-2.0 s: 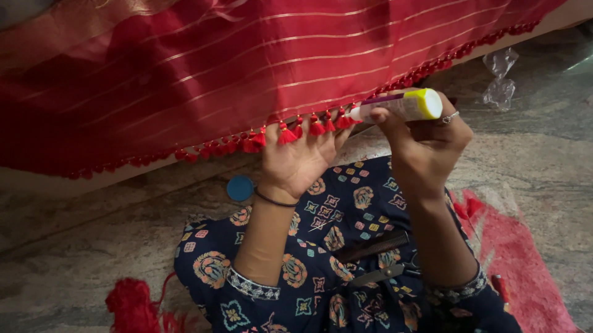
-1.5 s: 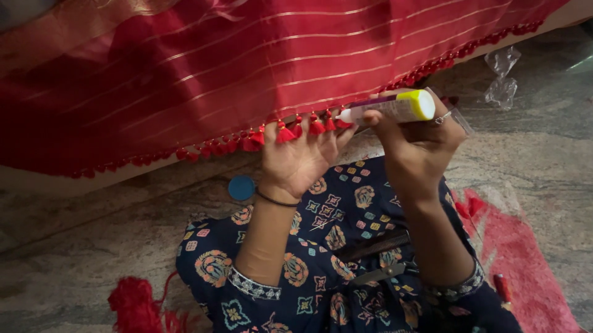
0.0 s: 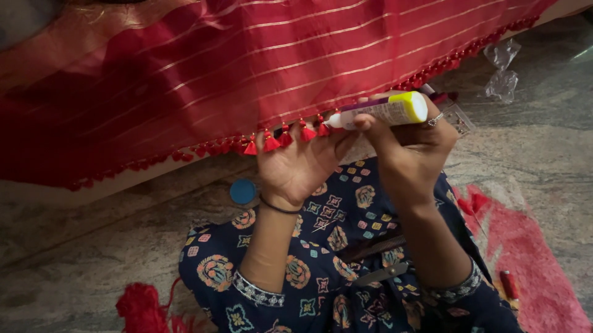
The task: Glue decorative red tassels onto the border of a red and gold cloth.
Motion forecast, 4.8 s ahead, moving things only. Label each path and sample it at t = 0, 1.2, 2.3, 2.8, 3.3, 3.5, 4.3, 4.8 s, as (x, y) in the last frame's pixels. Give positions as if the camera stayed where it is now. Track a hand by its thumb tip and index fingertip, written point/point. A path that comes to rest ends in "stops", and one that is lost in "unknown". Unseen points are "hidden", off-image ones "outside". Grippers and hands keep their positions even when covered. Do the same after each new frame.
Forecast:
white glue bottle with yellow base: (381, 112) (375, 111) (378, 108) (367, 107) (360, 110) (359, 108) (344, 112) (352, 113)
red and gold striped cloth with tassels: (264, 72) (247, 75) (240, 81) (237, 71) (240, 65) (239, 66) (246, 67) (247, 64)
left hand: (253, 126)/(326, 104) (309, 123)/(301, 115) (305, 127)/(307, 117) (313, 124)/(304, 114) (298, 126)/(295, 107) (299, 127)/(293, 111) (305, 125)/(300, 125) (280, 132)/(281, 131)
right hand: (363, 115)/(375, 104) (360, 112)/(372, 102) (368, 111)/(377, 88) (359, 108)/(366, 107) (351, 110)/(357, 105) (349, 109)/(354, 100) (331, 118)/(335, 112) (342, 113)/(344, 104)

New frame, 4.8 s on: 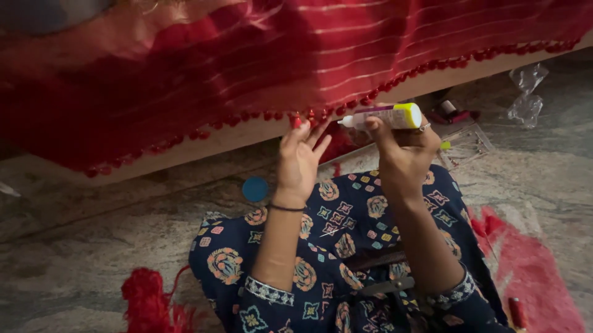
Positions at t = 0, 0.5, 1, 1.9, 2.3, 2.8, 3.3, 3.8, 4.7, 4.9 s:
white glue bottle with yellow base: (383, 118) (375, 116) (371, 122) (363, 123) (363, 124) (374, 122) (396, 135) (392, 118) (381, 122) (383, 121)
left hand: (306, 132)/(307, 130) (328, 134)/(328, 122) (323, 134)/(318, 117) (317, 143)/(316, 131) (320, 144)/(318, 133) (320, 145)/(320, 134) (291, 132)/(295, 128) (323, 137)/(324, 138) (327, 141)/(327, 133) (320, 140)/(318, 133)
right hand: (373, 118)/(375, 109) (364, 120)/(368, 116) (358, 125)/(362, 121) (352, 124)/(356, 121) (352, 126)/(355, 122) (364, 124)/(367, 119) (403, 127)/(400, 126) (380, 123)/(374, 116) (358, 130)/(356, 122) (363, 127)/(364, 117)

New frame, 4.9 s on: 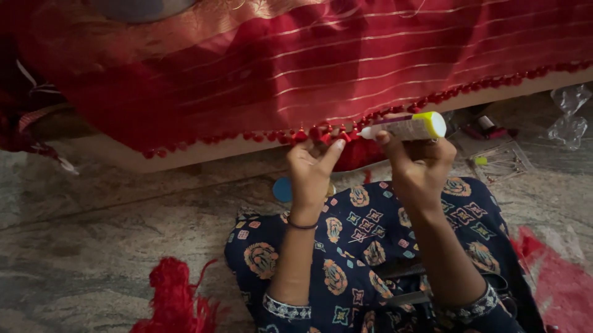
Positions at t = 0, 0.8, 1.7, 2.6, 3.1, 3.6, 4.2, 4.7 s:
white glue bottle with yellow base: (405, 128) (395, 129) (384, 127) (401, 123) (394, 127) (397, 130) (385, 130) (386, 127)
left hand: (340, 143)/(339, 137) (342, 143)/(342, 135) (334, 143)/(343, 134) (263, 151)/(279, 128) (326, 151)/(317, 142) (331, 150)/(326, 135) (331, 148)/(324, 138) (324, 148)/(319, 139)
right hand: (384, 133)/(387, 123) (372, 134)/(375, 126) (364, 136)/(364, 127) (381, 130)/(382, 123) (371, 131)/(375, 119) (374, 135)/(374, 129) (363, 135)/(361, 130) (363, 129)/(362, 125)

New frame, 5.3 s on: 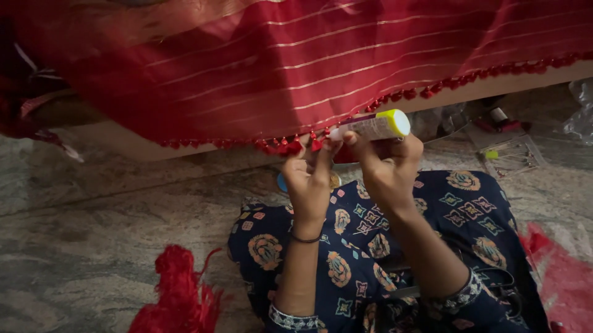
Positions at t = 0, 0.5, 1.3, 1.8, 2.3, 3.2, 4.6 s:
white glue bottle with yellow base: (372, 127) (372, 125) (369, 123) (372, 130) (376, 129) (336, 109) (339, 107)
red and gold striped cloth with tassels: (315, 68) (314, 66) (316, 68) (310, 50) (306, 50) (285, 62) (288, 61)
left hand: (330, 143)/(325, 126) (307, 141)/(316, 141) (310, 142)/(315, 145) (278, 127)/(281, 112) (297, 125)/(290, 107) (296, 124)/(275, 121) (278, 131)/(278, 123)
right hand: (350, 134)/(351, 127) (351, 131)/(354, 122) (343, 134)/(344, 126) (364, 130)/(353, 127) (357, 137)/(353, 124) (318, 116)/(315, 103) (323, 111)/(318, 110)

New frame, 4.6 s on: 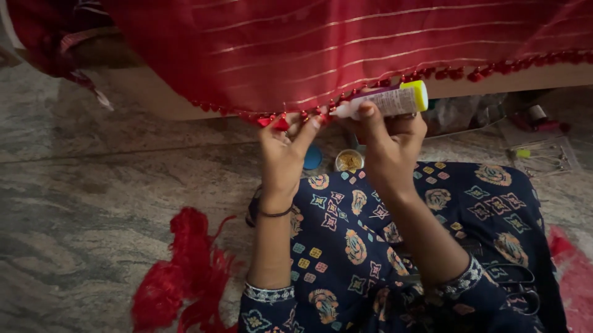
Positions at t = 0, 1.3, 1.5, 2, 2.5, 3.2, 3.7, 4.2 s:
white glue bottle with yellow base: (385, 102) (376, 118) (371, 118) (374, 120) (341, 137) (368, 135) (384, 124) (360, 121)
red and gold striped cloth with tassels: (338, 44) (337, 48) (337, 50) (340, 49) (339, 45) (330, 44) (309, 33) (313, 27)
left hand: (312, 119)/(313, 111) (325, 123)/(317, 117) (329, 123)/(323, 113) (329, 124)/(324, 115) (322, 127)/(319, 118) (245, 98)/(265, 82) (202, 112)/(258, 94) (283, 123)/(282, 100)
right hand: (366, 104)/(360, 102) (359, 123)/(362, 109) (353, 123)/(354, 110) (353, 123)/(356, 109) (322, 130)/(335, 117) (326, 139)/(340, 138) (335, 126)/(353, 125) (315, 121)/(333, 122)

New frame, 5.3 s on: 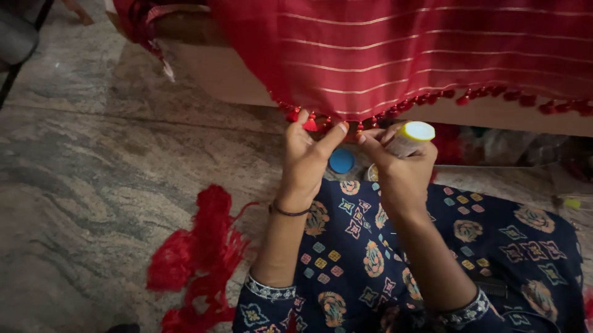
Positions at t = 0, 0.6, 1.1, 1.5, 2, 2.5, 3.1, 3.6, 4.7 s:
white glue bottle with yellow base: (410, 139) (408, 143) (419, 114) (427, 126) (411, 137) (409, 136) (406, 139) (404, 142) (401, 123)
red and gold striped cloth with tassels: (385, 51) (389, 50) (387, 53) (390, 52) (394, 52) (395, 53) (396, 53) (397, 53) (398, 47)
left hand: (343, 124)/(332, 101) (350, 135)/(344, 120) (348, 133)/(344, 121) (352, 134)/(345, 122) (349, 130)/(344, 120) (349, 130)/(342, 120) (350, 131)/(343, 120) (349, 135)/(345, 122) (324, 136)/(341, 141)
right hand: (366, 138)/(382, 142) (363, 139)/(382, 142) (445, 116)/(430, 112) (435, 129)/(433, 110) (397, 141)/(411, 125) (397, 142)/(410, 126) (390, 145)/(404, 131) (389, 145)/(403, 130) (387, 127)/(389, 117)

